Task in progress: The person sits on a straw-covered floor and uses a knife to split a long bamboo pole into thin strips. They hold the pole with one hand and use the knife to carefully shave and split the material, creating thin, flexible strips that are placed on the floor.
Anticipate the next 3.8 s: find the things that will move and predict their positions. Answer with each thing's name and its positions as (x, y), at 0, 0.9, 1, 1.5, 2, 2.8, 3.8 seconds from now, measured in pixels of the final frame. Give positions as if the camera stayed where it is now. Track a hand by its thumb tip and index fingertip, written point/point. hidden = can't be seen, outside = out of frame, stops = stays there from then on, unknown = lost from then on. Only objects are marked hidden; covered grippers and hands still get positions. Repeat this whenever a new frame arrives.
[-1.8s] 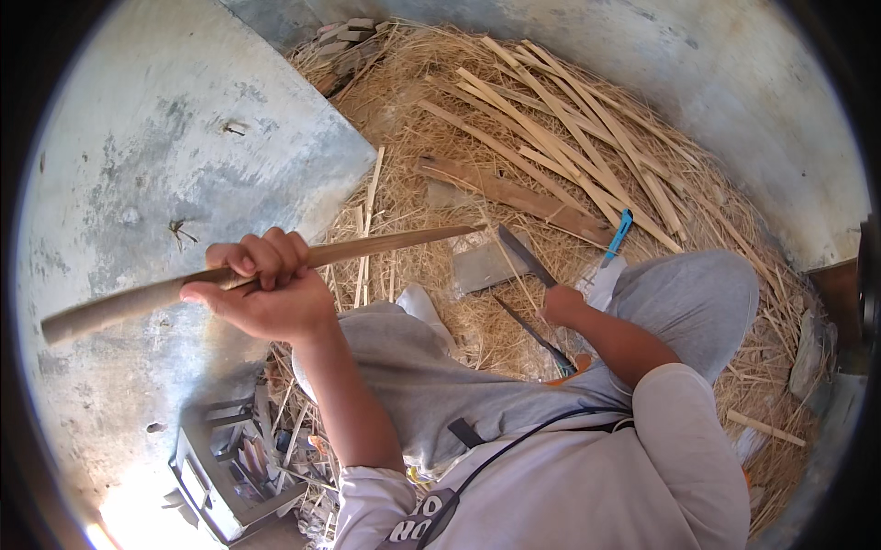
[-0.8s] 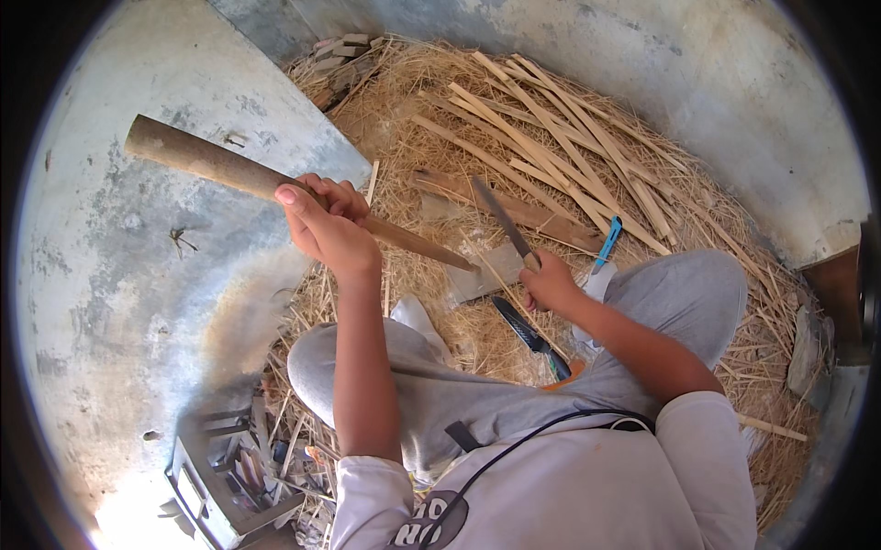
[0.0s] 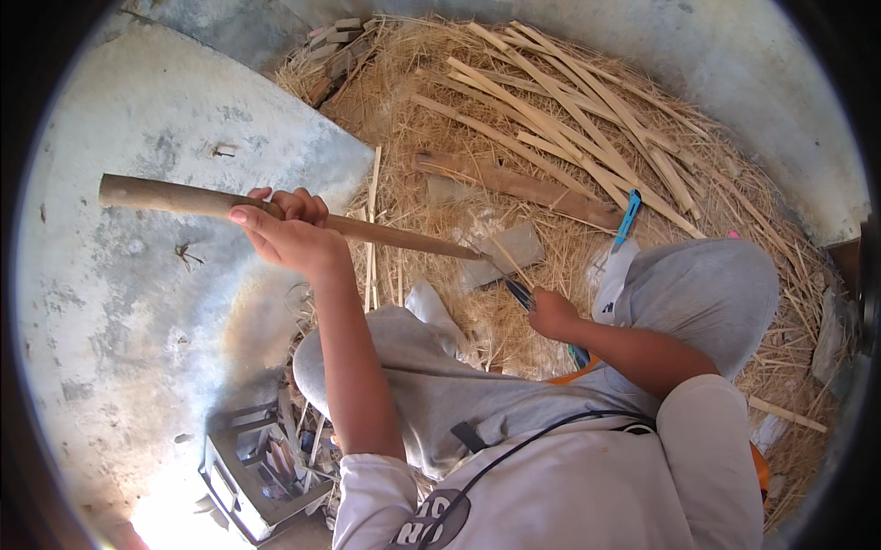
long bamboo strip: (330, 224) (318, 237) (320, 237) stops
wooden-handled machete: (512, 279) (504, 247) (510, 219) (505, 254) (508, 255) (511, 250) (509, 231)
left hand: (224, 218)/(270, 195) (222, 234)/(263, 219) (225, 230)/(264, 219) (214, 232)/(263, 210) (216, 236)/(263, 214) (216, 237)/(261, 216) (216, 227)/(264, 209)
right hand: (531, 308)/(536, 299) (521, 285)/(524, 286) (520, 276)/(524, 275) (511, 293)/(517, 287) (514, 303)/(522, 293) (525, 298)/(529, 298) (514, 295)/(523, 305)

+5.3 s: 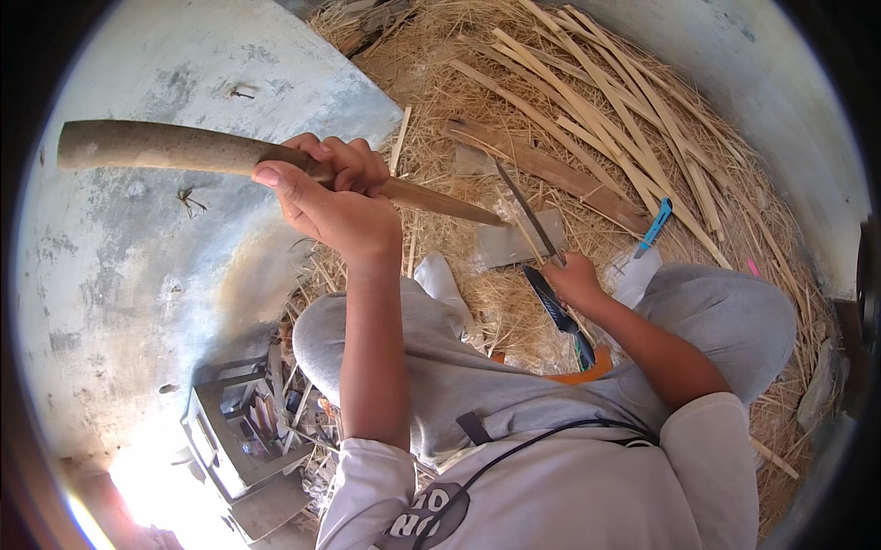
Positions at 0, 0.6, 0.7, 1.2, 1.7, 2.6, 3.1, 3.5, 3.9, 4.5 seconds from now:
long bamboo strip: (306, 165) (299, 161) (299, 157) (291, 157) (344, 197) (342, 183) (337, 201) (339, 200) (336, 203) (340, 197)
wooden-handled machete: (533, 220) (552, 198) (519, 252) (528, 210) (520, 237) (518, 250) (513, 260) (530, 244) (536, 224) (535, 255)
left hand: (239, 178)/(320, 155) (238, 171)/(313, 152) (240, 167)/(314, 150) (236, 169)/(302, 146) (221, 181)/(278, 161) (214, 171)/(282, 156) (206, 192)/(272, 173) (208, 194)/(274, 181) (213, 191)/(276, 186) (217, 184)/(279, 181)
right hand: (545, 267)/(552, 279) (545, 259)/(548, 267) (542, 285)/(546, 291) (538, 272)/(548, 281) (527, 281)/(539, 287) (537, 291)/(548, 299) (532, 307)/(544, 319) (532, 291)/(541, 299) (536, 276)/(543, 282) (537, 303)/(548, 306)

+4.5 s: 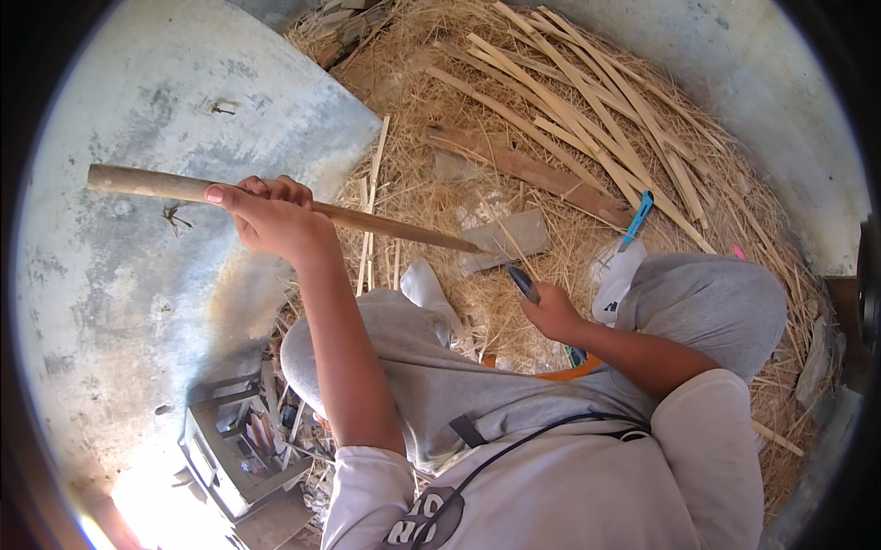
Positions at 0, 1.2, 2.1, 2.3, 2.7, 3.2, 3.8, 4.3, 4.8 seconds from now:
wooden-handled machete: (518, 256) (504, 252) (512, 262) (505, 226) (507, 226) (512, 235) (493, 253) (490, 243) (521, 220)
left hand: (200, 203)/(260, 198) (198, 209)/(262, 201) (208, 196)/(262, 197) (207, 197)/(263, 195) (201, 234)/(255, 217) (204, 232)/(261, 215) (208, 230)/(268, 221) (206, 227)/(266, 211) (207, 223)/(265, 209)
right hand: (523, 304)/(534, 306) (527, 304)/(536, 305) (520, 300)/(529, 311) (517, 286)/(526, 296) stops

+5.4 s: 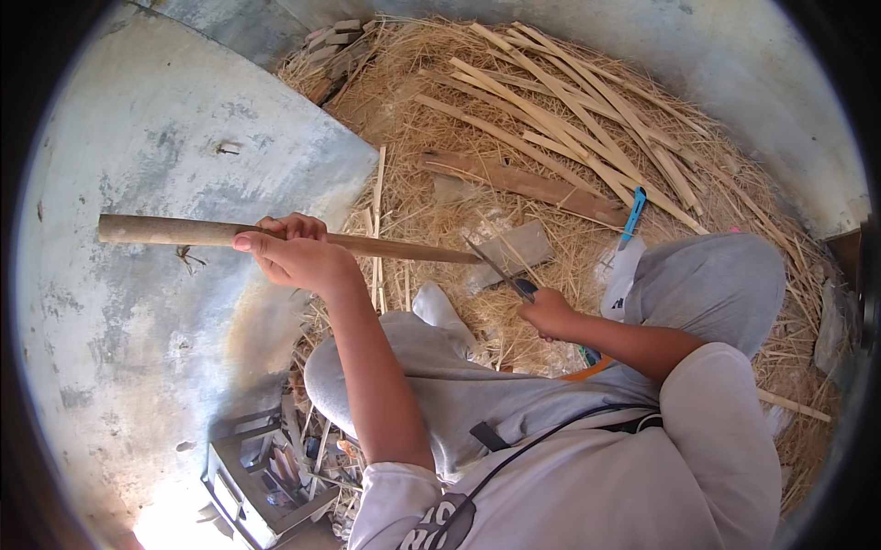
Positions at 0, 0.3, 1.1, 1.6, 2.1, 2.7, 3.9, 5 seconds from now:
long bamboo strip: (332, 242) (333, 238) (338, 234) (337, 239) (337, 235) (353, 262) (516, 182) (125, 240)
wooden-handled machete: (501, 272) (508, 270) (506, 283) (507, 273) (506, 270) (540, 230) (560, 250) (560, 250)
left hand: (226, 249)/(281, 233) (227, 245)/(281, 230) (230, 234)/(285, 223) (227, 240)/(282, 227) (227, 236)/(282, 222) (184, 272)/(226, 265) (480, 175)/(398, 116) (141, 258)/(123, 221)
right hand: (522, 307)/(533, 315) (522, 304)/(530, 315) (518, 313)/(528, 322) (523, 304)/(539, 312) (525, 310)/(536, 315) (560, 274)/(569, 260) (640, 126)/(635, 165) (599, 334)/(607, 315)

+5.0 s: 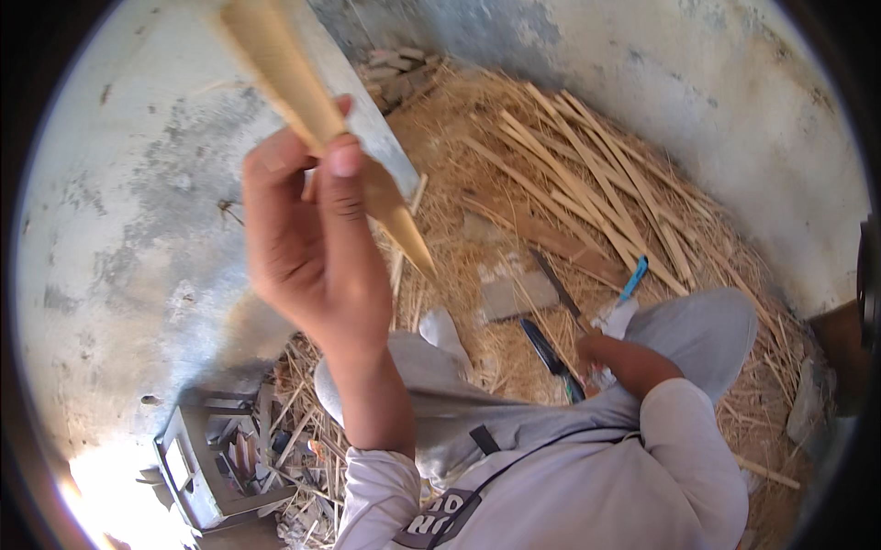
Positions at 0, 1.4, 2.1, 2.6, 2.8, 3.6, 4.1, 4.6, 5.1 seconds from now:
long bamboo strip: (330, 135) (327, 229) (482, 219) (469, 249) (462, 261) (434, 312) (435, 220) (491, 230) (488, 219)
black kitchen knife: (549, 356) (549, 356) (549, 356) (538, 350) (550, 365) (528, 360) (530, 340) (590, 168) (521, 218)
left hand: (345, 154)/(332, 122) (293, 238)/(277, 221) (486, 225)/(468, 158) (488, 249)/(497, 257) (371, 233)/(419, 276) (409, 330)/(429, 284) (400, 221)/(378, 177) (442, 216)/(439, 219) (461, 201)/(455, 205)
right hand: (580, 383)/(590, 368) (561, 381)/(567, 371) (553, 381)/(558, 366) (553, 375)/(558, 374) (549, 364)/(554, 374) (537, 402)/(545, 393) (548, 361)/(554, 366) (550, 270)/(550, 281) (520, 305)/(536, 300)

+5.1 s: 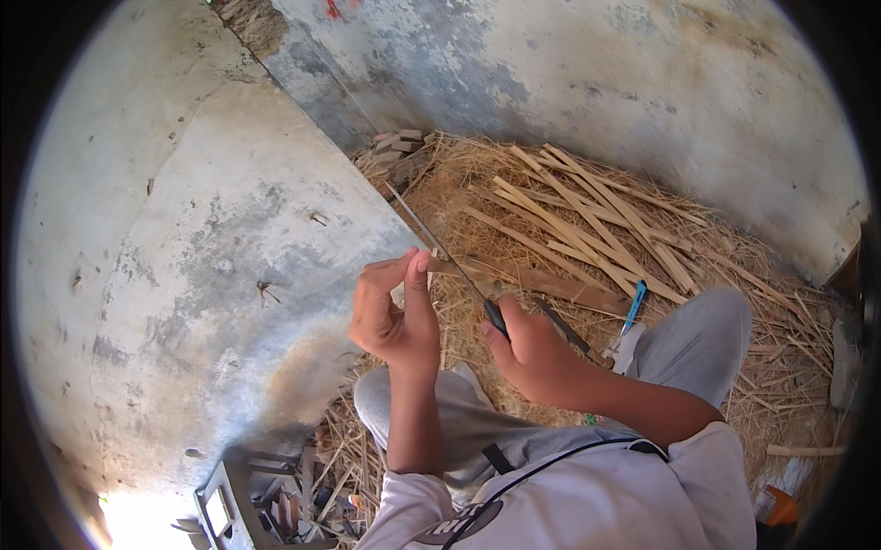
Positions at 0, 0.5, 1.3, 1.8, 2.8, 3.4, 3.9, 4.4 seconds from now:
long bamboo strip: (439, 265) (439, 265) (443, 257) (435, 260) (414, 262) (387, 272) (386, 264) (407, 263)
wooden-handled machete: (567, 330) (567, 330) (567, 330) (567, 330) (567, 330) (561, 332) (532, 351) (434, 263)
black kitchen knife: (452, 260) (453, 256) (455, 255) (458, 271) (522, 222) (548, 403) stops
left hand: (419, 256)/(415, 260) (421, 258)/(415, 258) (423, 255)/(420, 249) (422, 255)/(418, 253) (365, 263)/(356, 262) (362, 273)/(350, 273) (355, 265)/(347, 259) (392, 265)/(378, 253)
right hand: (488, 329)/(504, 324) (489, 321)/(503, 324) (484, 314)/(503, 326) (485, 319)/(502, 316) (543, 256)/(555, 290) (593, 369)/(604, 364) (559, 339)/(572, 343) (480, 333)/(492, 335)

